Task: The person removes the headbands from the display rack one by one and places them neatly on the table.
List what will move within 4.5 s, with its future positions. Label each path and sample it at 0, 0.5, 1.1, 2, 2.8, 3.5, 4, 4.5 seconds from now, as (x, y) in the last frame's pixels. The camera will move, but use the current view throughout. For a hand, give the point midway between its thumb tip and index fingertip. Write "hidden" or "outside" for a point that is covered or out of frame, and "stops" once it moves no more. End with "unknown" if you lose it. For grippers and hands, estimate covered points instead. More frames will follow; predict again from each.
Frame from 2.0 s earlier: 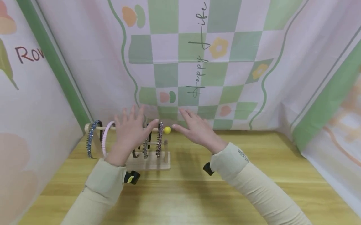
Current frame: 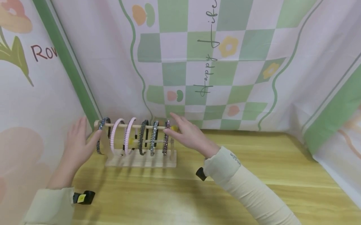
black headband with purple rhinestones: (166, 138) (166, 138) (166, 138) (166, 138) (167, 139) (170, 137) (172, 135) (175, 135)
left hand: (99, 123) (101, 131) (104, 137) (111, 148) (120, 157) stops
right hand: (175, 120) (173, 122) (172, 124) (169, 126) (170, 129) (173, 126) (175, 123) (178, 122)

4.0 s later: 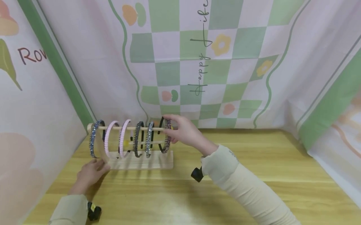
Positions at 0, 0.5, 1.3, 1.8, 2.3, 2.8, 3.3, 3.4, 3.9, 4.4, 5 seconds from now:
black headband with purple rhinestones: (166, 135) (169, 135) (177, 133) (189, 129) (196, 130) (198, 133) (199, 137) (198, 138) (198, 141) (195, 144) (193, 146)
right hand: (171, 123) (173, 123) (185, 120) (201, 117) (210, 122) (211, 126) (212, 131) (212, 131) (211, 136) (211, 145) (209, 153)

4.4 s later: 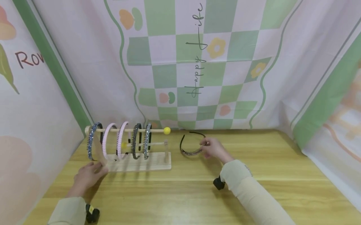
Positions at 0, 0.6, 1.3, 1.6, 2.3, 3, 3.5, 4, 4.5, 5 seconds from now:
right hand: (208, 146) (206, 154) (207, 153) (206, 150) (196, 130) (189, 121) (177, 119) (168, 122) (161, 124) (154, 128)

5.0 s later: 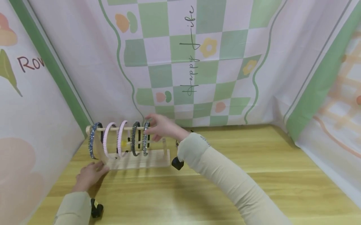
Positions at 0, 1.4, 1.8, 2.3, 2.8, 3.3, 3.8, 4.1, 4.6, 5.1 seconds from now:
black headband with silver rhinestones: (146, 137) (155, 131) (159, 126) (170, 120) (185, 117) (199, 115) (210, 116) (216, 118) (220, 125) (220, 132)
right hand: (152, 125) (158, 119) (163, 113) (177, 107) (193, 103) (210, 102) (223, 105) (230, 108) (235, 116) (236, 126)

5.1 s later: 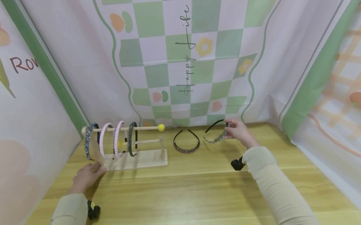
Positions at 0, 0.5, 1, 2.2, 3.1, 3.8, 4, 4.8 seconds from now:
black headband with silver rhinestones: (217, 131) (218, 138) (217, 142) stops
right hand: (233, 125) (235, 137) (235, 148) (229, 143) (218, 121) (197, 107) (192, 105) (160, 104)

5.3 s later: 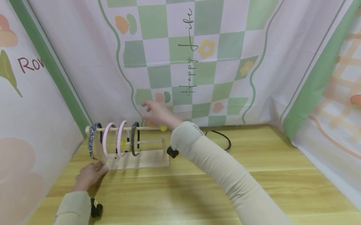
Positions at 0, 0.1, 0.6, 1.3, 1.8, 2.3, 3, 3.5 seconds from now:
dark gray toothed headband: (134, 139) (134, 139) (134, 139) (136, 140) (141, 137) (148, 128) (164, 121) (184, 115)
right hand: (150, 111) (148, 113) (139, 121) (135, 130) (141, 125) (149, 116) (167, 107) (189, 102)

